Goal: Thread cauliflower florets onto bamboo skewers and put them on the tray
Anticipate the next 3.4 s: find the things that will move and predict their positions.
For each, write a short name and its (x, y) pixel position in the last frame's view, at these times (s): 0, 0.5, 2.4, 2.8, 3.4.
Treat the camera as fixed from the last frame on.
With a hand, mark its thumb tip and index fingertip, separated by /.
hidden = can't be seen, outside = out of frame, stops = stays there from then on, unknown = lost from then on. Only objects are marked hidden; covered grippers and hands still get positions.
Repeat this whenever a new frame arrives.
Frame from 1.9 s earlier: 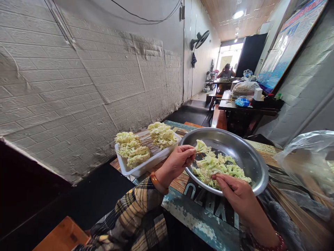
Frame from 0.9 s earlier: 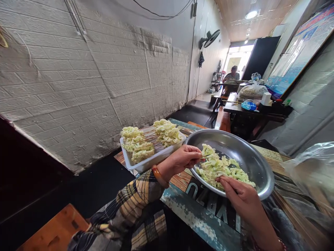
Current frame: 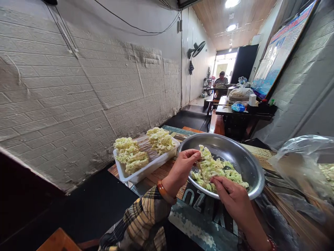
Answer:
bamboo skewer full of cauliflower: (208, 162) (211, 163) hidden (163, 154) (127, 157)
left hand: (203, 153)/(203, 158) (202, 153)/(205, 157) (190, 197)/(195, 189) (145, 196)/(152, 193) (95, 178)/(104, 177)

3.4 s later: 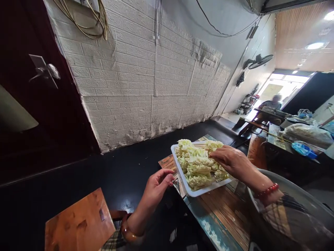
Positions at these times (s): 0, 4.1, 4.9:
bamboo skewer full of cauliflower: (201, 163) (193, 154) (193, 154)
left hand: (174, 174)/(175, 174) (272, 240)/(264, 235) unknown

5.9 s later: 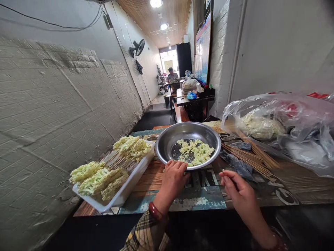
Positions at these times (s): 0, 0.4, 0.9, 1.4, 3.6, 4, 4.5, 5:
large steel bowl: (188, 145) (187, 147) (191, 147) (195, 150) (188, 152) stops
thin bamboo skewer: (228, 185) (229, 187) (233, 180) hidden hidden hidden (192, 136) (197, 144)
long-stemmed cauliflower floret: hidden hidden hidden hidden (181, 122) (182, 126) (179, 133) (183, 133)
left hand: (187, 172)/(188, 168) (190, 181)/(193, 180) (191, 190)/(199, 183) (197, 188)/(200, 179) (178, 122)/(178, 118) (181, 128)/(178, 121) (178, 135)/(177, 130) (183, 136)/(180, 130)
right hand: (223, 177)/(219, 175) (217, 158)/(215, 154) (216, 163)/(217, 157) unknown

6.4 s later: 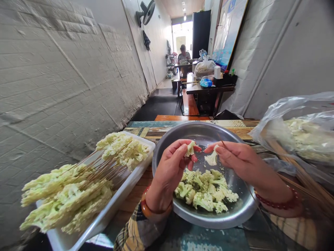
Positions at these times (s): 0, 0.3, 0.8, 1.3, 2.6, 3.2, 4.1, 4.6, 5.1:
thin bamboo skewer: (241, 174) (237, 172) (226, 178) (223, 181) (217, 180) (217, 180) (216, 182) (215, 183) (217, 180)
long-stemmed cauliflower floret: (190, 149) (192, 149) (188, 145) (189, 146) (192, 149) (191, 150) (193, 152) (192, 153) (200, 155)
broken-off cauliflower piece: (211, 158) (211, 159) (206, 172) hidden hidden hidden hidden hidden hidden
left hand: (191, 145)/(194, 145) (194, 148)/(194, 144) (191, 147)/(191, 142) (188, 145)/(190, 142) (189, 147)/(192, 146) (189, 148)/(192, 147) (193, 151)/(193, 150) (190, 149)/(191, 155) (201, 154)/(198, 158)
right hand: (215, 149)/(205, 154) (213, 150)/(202, 153) (205, 163)/(204, 173) (209, 157)/(201, 159) (201, 162)/(195, 169) (202, 162)/(196, 169) (201, 165)/(198, 176) (203, 165)/(197, 172) (202, 163)/(200, 176)

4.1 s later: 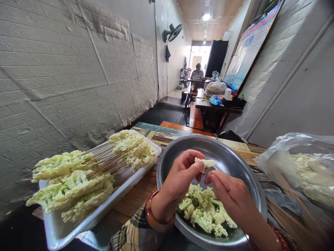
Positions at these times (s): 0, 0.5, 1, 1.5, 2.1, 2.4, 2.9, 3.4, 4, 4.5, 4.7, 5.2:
thin bamboo skewer: (225, 199) (224, 199) (227, 196) (224, 197) (235, 189) (238, 191) (241, 196) (246, 202) (238, 222) (238, 222) (238, 222) (241, 229)
long-stemmed cauliflower floret: (206, 164) (206, 165) (212, 168) (205, 160) (218, 165) (220, 163) (222, 166) (225, 171) (213, 189) (214, 189) (213, 189) (213, 196)
small cauliflower floret: hidden hidden hidden hidden hidden hidden (201, 175) (205, 173) (194, 164) (211, 176) (211, 177) (206, 171)
left hand: (207, 163)/(206, 162) (206, 160)/(203, 166) (215, 168)/(210, 171) (204, 158)/(203, 160) (211, 164)/(210, 160) (192, 182)/(191, 183) (202, 171)/(196, 171) (211, 172)/(204, 168) (198, 168)/(193, 166) (211, 181)/(206, 172) (216, 187)/(207, 175) (205, 178)/(199, 173)
right hand: (212, 178)/(207, 189) (213, 178)/(206, 185) (213, 177)/(209, 189) (213, 177)/(206, 184) (226, 171)/(220, 181) (227, 169)/(220, 178) (230, 172)/(222, 182) (234, 179)/(226, 191) (224, 200)/(218, 213) (222, 199)/(220, 214) (223, 198)/(216, 211) (223, 207)/(221, 222)

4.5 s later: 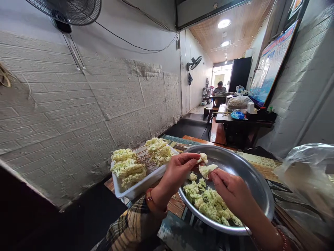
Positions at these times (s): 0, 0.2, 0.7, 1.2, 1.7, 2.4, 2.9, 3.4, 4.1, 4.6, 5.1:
thin bamboo skewer: (221, 191) (222, 192) (222, 194) (223, 195) (223, 195) (221, 196) (221, 196) (221, 195) (219, 193) (227, 190) (237, 186)
long-stemmed cauliflower floret: (207, 169) (207, 170) (206, 173) (206, 174) (207, 174) (205, 175) (202, 176) (204, 173) (203, 165) (214, 165) (223, 154)
small cauliflower floret: (203, 158) (204, 160) (200, 155) (200, 155) (200, 156) (199, 158) (199, 159) (204, 165) (205, 156) (215, 158) (228, 149)
left hand: (201, 159)/(202, 158) (205, 164)/(203, 160) (198, 158)/(197, 157) (198, 157)/(198, 158) (198, 159)/(196, 162) (197, 161)/(194, 168) (199, 163)/(193, 170) (202, 167)/(198, 174) (205, 155)/(204, 163) (215, 158)/(214, 166) (221, 193)/(224, 190)
right hand: (211, 174)/(211, 187) (212, 174)/(209, 185) (210, 178)/(211, 191) (212, 179)/(211, 191) (212, 179)/(213, 193) (211, 179)/(211, 192) (209, 178)/(209, 192) (208, 176)/(212, 192) (210, 175)/(208, 186) (216, 172)/(217, 185) (227, 159)/(222, 167)

